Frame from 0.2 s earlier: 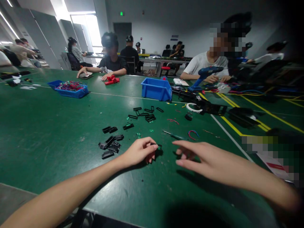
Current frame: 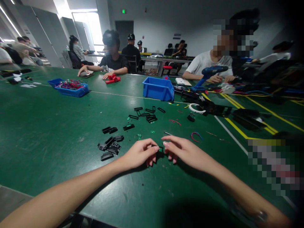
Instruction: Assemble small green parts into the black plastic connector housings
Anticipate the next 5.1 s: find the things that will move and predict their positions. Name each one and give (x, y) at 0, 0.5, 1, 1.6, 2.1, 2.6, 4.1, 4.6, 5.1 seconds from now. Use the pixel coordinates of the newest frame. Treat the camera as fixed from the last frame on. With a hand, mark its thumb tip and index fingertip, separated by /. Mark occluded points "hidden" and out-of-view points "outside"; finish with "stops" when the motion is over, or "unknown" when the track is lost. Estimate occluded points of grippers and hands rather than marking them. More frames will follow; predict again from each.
right hand: (163, 144)/(158, 140) (160, 150)/(160, 157) (161, 151)/(161, 158) stops

